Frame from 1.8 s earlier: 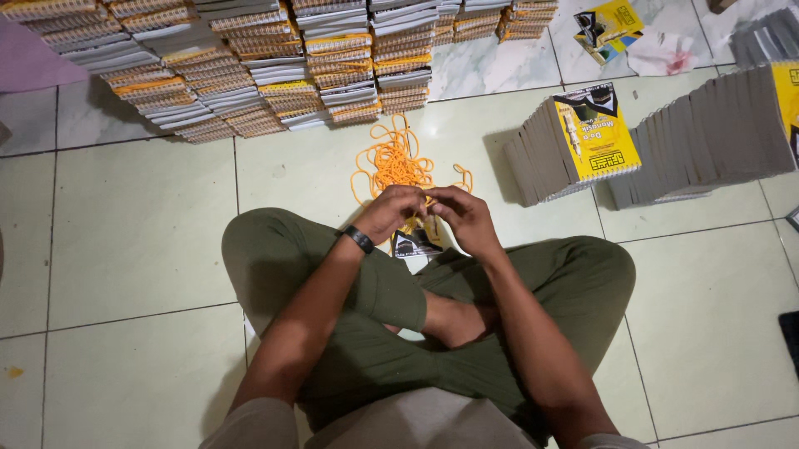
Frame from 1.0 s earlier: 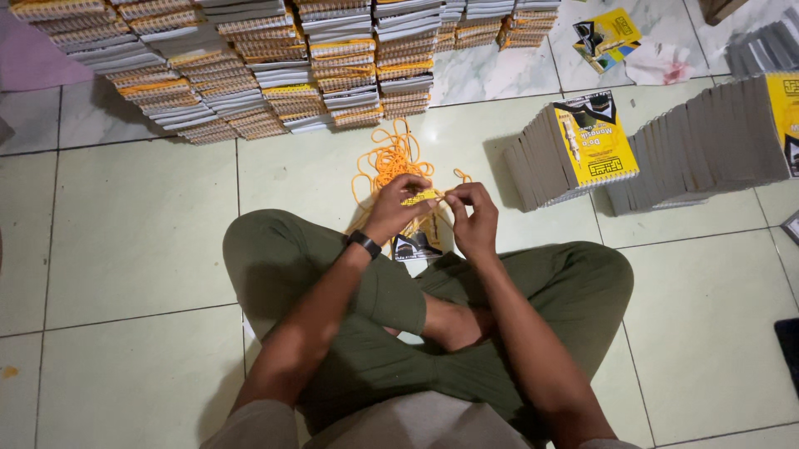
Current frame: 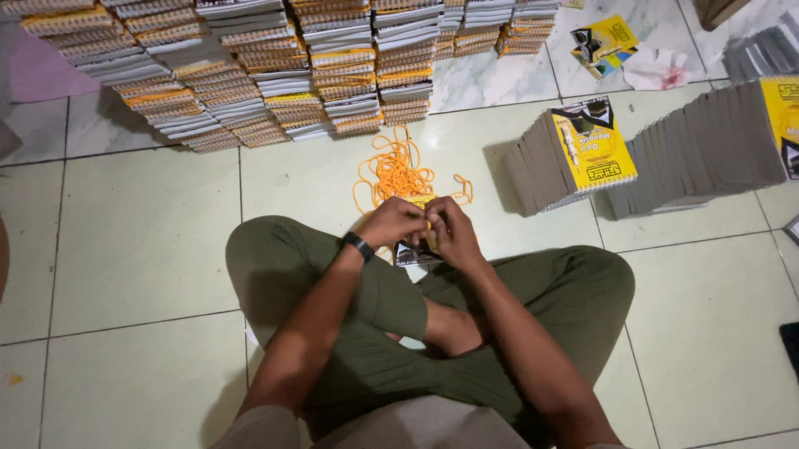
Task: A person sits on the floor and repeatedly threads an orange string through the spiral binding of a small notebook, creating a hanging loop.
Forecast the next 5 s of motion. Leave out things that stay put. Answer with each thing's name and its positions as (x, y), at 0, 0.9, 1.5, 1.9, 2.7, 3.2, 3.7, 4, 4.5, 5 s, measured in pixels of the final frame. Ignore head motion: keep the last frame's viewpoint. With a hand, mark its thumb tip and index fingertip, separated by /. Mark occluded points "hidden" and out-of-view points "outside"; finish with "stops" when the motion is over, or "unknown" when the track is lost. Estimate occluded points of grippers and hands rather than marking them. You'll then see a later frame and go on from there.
orange string: (427, 215) (435, 209) (431, 213) (430, 207) (434, 208) (436, 209) (433, 209) (436, 208) stops
left hand: (429, 225)/(431, 228) (431, 205)/(438, 201) (431, 208)/(434, 203) (428, 208)/(430, 198) (433, 206)/(426, 208) (430, 212)/(427, 207) (432, 216)/(440, 202) (434, 213)/(437, 202) (431, 209)/(433, 202) (428, 202)/(430, 199)
right hand: (432, 211)/(430, 215) (442, 201)/(439, 202) (440, 202)/(437, 203) (434, 209)/(434, 205) (434, 212)/(434, 209) (433, 208)/(435, 210) (438, 211)/(437, 209) (440, 213)/(439, 208) (441, 206)/(442, 202) (444, 205)/(446, 206)

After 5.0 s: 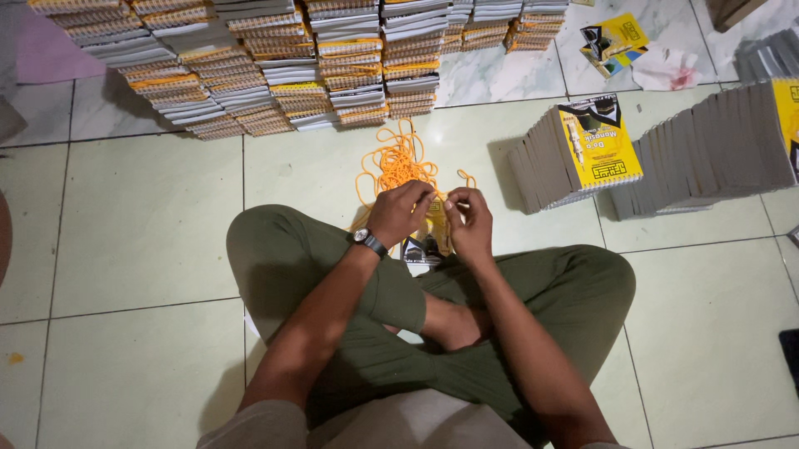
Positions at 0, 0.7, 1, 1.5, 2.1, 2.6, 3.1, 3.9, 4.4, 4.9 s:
yellow spiral notebook: (426, 234) (427, 235) (423, 235) (423, 234) (423, 233) (426, 234) (425, 236) (425, 232) (425, 223) (349, 212)
orange string: (442, 197) (438, 201) (436, 208) (428, 207) (431, 206) (437, 201) (440, 206) (441, 193) (529, 212) (476, 210)
left hand: (431, 196)/(433, 193) (430, 193)/(429, 194) (433, 196)/(431, 193) (422, 191)/(419, 191) (422, 194)/(421, 193) (433, 200)/(443, 188) (437, 216)/(434, 215) (437, 233)/(441, 195) (421, 201)/(410, 211) (339, 180)/(344, 168)
right hand: (447, 200)/(450, 201) (442, 204)/(440, 193) (439, 209)/(435, 202) (432, 213)/(430, 217) (432, 211)/(431, 209) (442, 203)/(436, 206) (440, 205)/(437, 217) (464, 172)/(452, 186) (739, 224)/(724, 220) (566, 257)/(564, 249)

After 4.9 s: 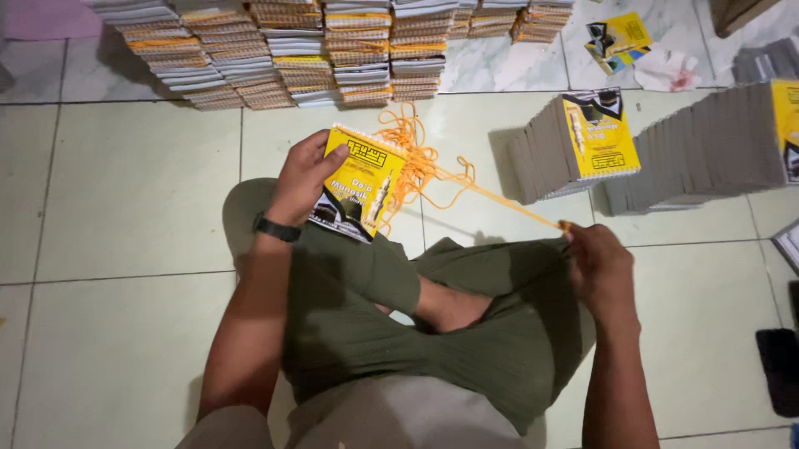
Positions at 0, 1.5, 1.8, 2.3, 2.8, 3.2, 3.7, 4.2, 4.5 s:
yellow spiral notebook: (356, 183) (425, 303) (418, 313) (431, 252) (439, 259) stops
orange string: (481, 191) (465, 265) (419, 242) (429, 214) (441, 226) stops
left hand: (348, 150)/(353, 139) (433, 280)/(427, 272) (440, 271)/(434, 274) (425, 224)/(422, 198) (439, 234)/(433, 213) (438, 225)/(441, 214) (430, 225)/(436, 221) stops
right hand: (566, 241)/(566, 233) (466, 212)/(460, 223) (416, 245)/(412, 248) (438, 216)/(439, 210) (446, 225)/(450, 223) (446, 224)/(448, 223) (440, 265)/(447, 215) (454, 233)/(467, 211) (447, 240)/(450, 214)

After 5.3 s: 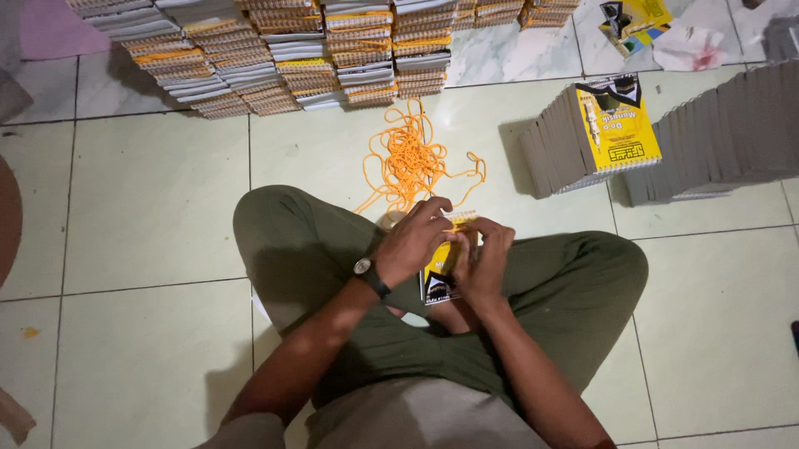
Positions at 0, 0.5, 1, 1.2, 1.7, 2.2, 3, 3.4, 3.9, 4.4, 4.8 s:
yellow spiral notebook: (447, 258) (449, 260) (457, 257) (458, 256) (460, 252) (463, 248) (459, 247) (462, 219) (466, 213) (464, 218) (462, 218)
orange string: (457, 229) (462, 225) (471, 222) (466, 226) (465, 221) (470, 218) (476, 212) (497, 194) stops
left hand: (454, 235)/(449, 232) (455, 231)/(450, 237) (453, 238)/(460, 232) (455, 237)/(462, 231) (465, 248)/(453, 217) (457, 246)/(455, 240) (455, 240)/(453, 227) (448, 127)/(455, 82) (407, 29)/outside (427, 6)/outside outside
right hand: (460, 234)/(470, 227) (455, 237)/(458, 230) (465, 235)/(464, 235) (466, 235)/(464, 236) (481, 224)/(481, 224) (477, 224)/(477, 222) (473, 226)/(500, 184) (493, 209)/(496, 193) stops

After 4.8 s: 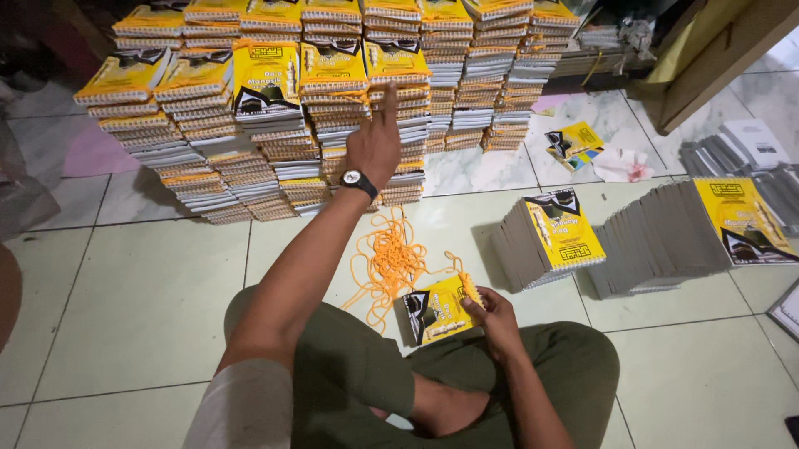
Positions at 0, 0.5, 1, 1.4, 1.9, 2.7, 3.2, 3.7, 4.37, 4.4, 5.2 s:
yellow spiral notebook: (441, 309) (465, 137) (386, 52) (384, 50) (386, 49) (385, 50) (387, 52) (388, 53) (394, 65) (394, 65) hidden
orange string: (471, 289) (494, 162) (392, 66) (387, 68) (387, 69) (387, 69) (388, 72) (388, 73) hidden hidden hidden
yellow spiral notebook: (563, 229) (563, 229) (563, 229) (563, 229) (563, 229) (563, 229) (563, 229) (563, 229) (563, 229) (566, 222) (407, 257)
left hand: (391, 128)/(390, 84) (391, 208)/(389, 191) (392, 297)/(382, 239) (398, 297)/(384, 240) (401, 297)/(384, 241) (402, 295)/(384, 239) (403, 296)/(385, 240) (404, 297)/(386, 241) (397, 278)/(388, 242) (396, 277)/(388, 242) (404, 262)/(408, 253)
right hand: (463, 298)/(467, 288) (482, 149)/(503, 132) (406, 70)/(426, 28) (395, 72)/(394, 59) (405, 97)/(371, 68) (406, 87)/(397, 64) (405, 100)/(396, 63) (400, 111)/(400, 66) (517, 262)/(543, 224) (526, 270)/(550, 235) (462, 254)/(452, 249)

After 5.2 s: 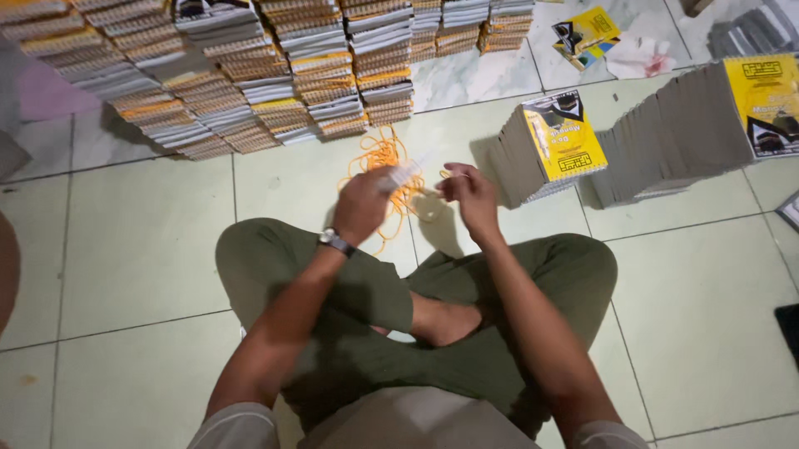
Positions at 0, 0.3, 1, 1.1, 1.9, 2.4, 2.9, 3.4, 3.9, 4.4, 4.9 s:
yellow spiral notebook: (397, 178) (377, 180) (354, 166) (347, 163) (400, 210) (387, 195) (396, 207) (393, 205) (400, 209) (399, 210) (404, 216)
orange string: hidden (431, 195) (438, 189) (460, 180) (447, 202) (440, 214) (435, 216) (437, 225) (449, 221) stops
left hand: (395, 184)/(398, 174) (371, 172)/(366, 156) (347, 162)/(355, 154) (336, 160)/(342, 154) (395, 203)/(402, 190) (385, 187)/(391, 174) (394, 199)/(400, 183) (393, 197)/(398, 181) (399, 204)/(401, 186) (398, 202)/(401, 186) (403, 211)/(407, 194)
right hand: (457, 171)/(447, 167) (431, 223)/(432, 218) (467, 198)/(461, 192) (493, 193)/(486, 183) (409, 218)/(412, 192) (461, 201)/(458, 199) (423, 229)/(423, 192) (432, 204)/(426, 199) (466, 184)/(456, 182) (464, 188)/(454, 184) (452, 197)/(445, 199)

